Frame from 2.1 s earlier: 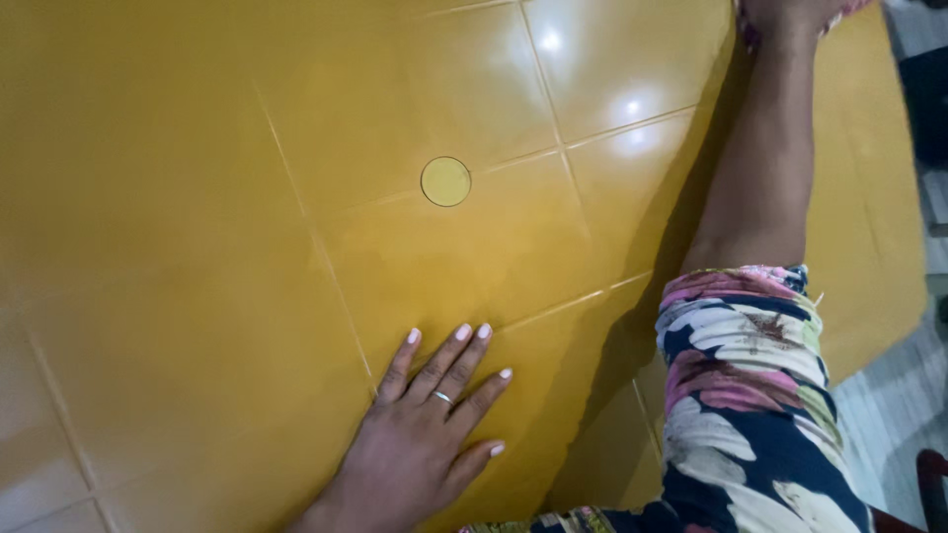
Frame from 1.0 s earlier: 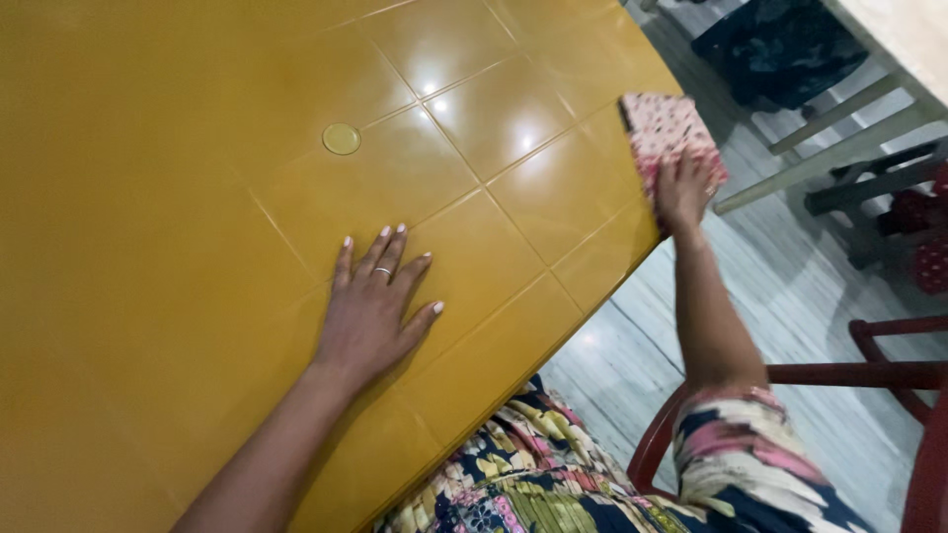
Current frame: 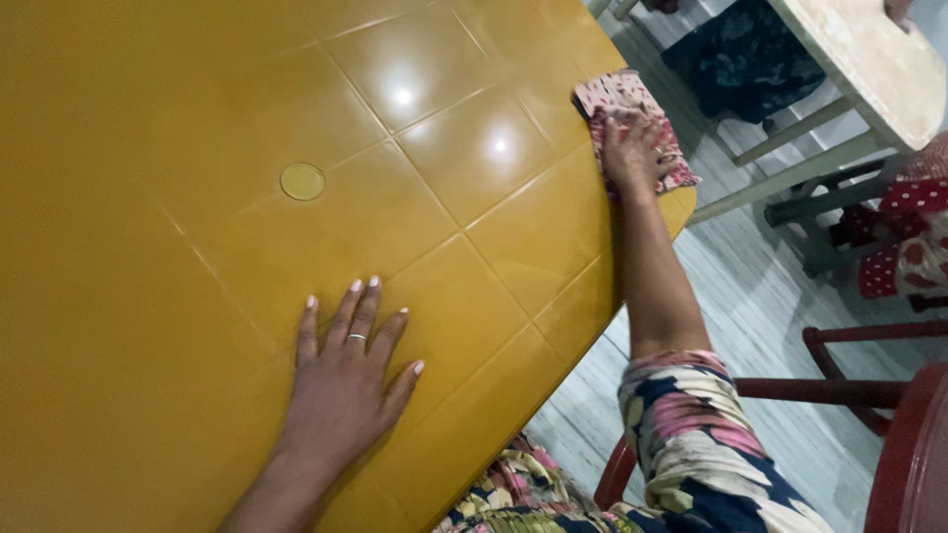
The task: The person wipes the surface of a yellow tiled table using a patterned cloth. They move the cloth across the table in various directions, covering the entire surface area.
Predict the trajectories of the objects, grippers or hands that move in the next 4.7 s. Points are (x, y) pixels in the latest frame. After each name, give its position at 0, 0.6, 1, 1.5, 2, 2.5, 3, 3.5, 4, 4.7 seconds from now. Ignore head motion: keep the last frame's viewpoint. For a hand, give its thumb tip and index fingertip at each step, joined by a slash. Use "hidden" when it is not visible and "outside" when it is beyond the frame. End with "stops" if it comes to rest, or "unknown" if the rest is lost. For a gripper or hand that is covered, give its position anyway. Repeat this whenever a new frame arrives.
pink patterned cloth: (634, 133) (191, 183) (361, 130) (616, 137) (211, 256) (120, 355) outside outside outside outside
left hand: (416, 367)/(396, 312) (420, 358)/(410, 332) (395, 362)/(368, 384) (398, 363)/(371, 386) (427, 390)/(403, 388) (216, 351)/(177, 293) outside outside outside outside
right hand: (608, 124)/(643, 116) (235, 225)/(205, 168) (378, 170)/(374, 131) (585, 143)/(612, 124) (255, 296)/(232, 240) (296, 216)/(294, 204) (284, 228)/(278, 214) (276, 219)/(267, 207) (305, 243)/(298, 235) (306, 248)/(303, 244)

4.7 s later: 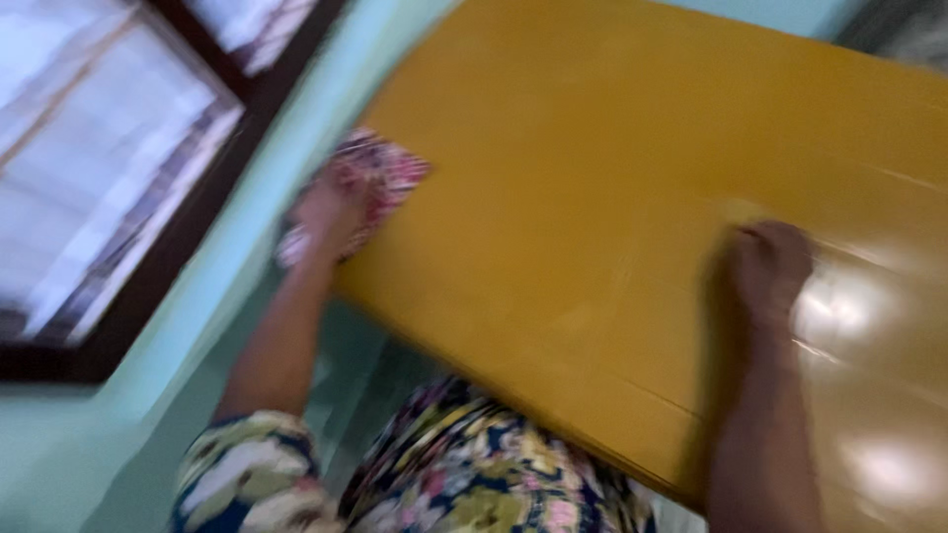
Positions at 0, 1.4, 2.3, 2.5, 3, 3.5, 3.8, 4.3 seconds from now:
pink patterned cloth: (353, 192) (500, 22) (680, 10) outside (468, 36) (382, 225) (459, 289) (516, 275)
left hand: (370, 176)/(338, 164) (549, 12)/outside (697, 48)/(692, 13) (661, 5)/outside (483, 47)/(461, 20) (401, 260)/(372, 222) (486, 347)/(477, 298) (487, 310)/(485, 292)
right hand: (745, 235)/(745, 232) (623, 243)/(663, 201) (624, 238)/(663, 195) (626, 239)/(665, 195) (629, 252)/(664, 210) (644, 267)/(673, 226) (646, 266)/(662, 233) (506, 317)/(507, 263)

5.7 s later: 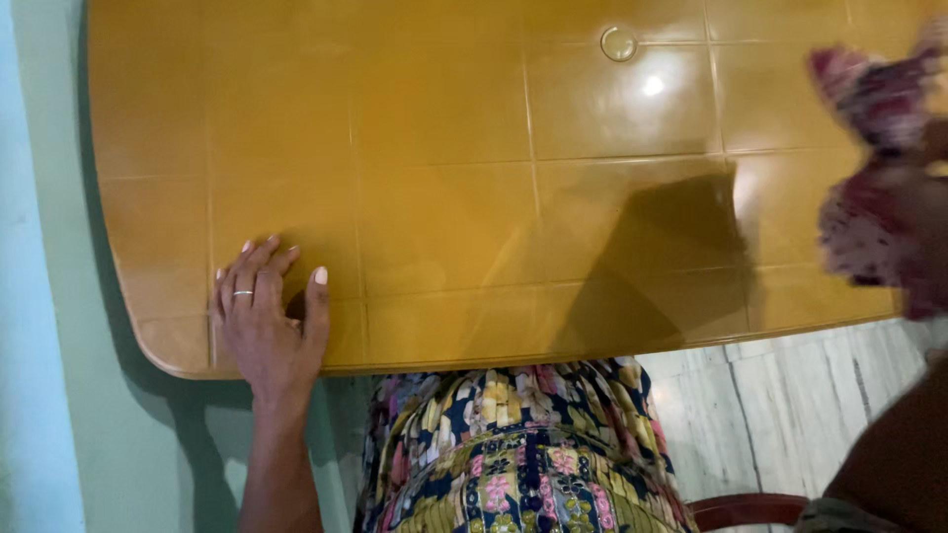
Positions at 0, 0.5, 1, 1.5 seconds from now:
pink patterned cloth: (883, 178) (529, 257) (526, 256) (474, 266)
left hand: (317, 277)/(291, 256) (314, 277)/(297, 258) (318, 285)/(304, 269) (313, 296)/(306, 282)
right hand: (832, 211)/(832, 193) (524, 277)/(515, 248) (430, 289)/(447, 225) (435, 340)/(417, 280)

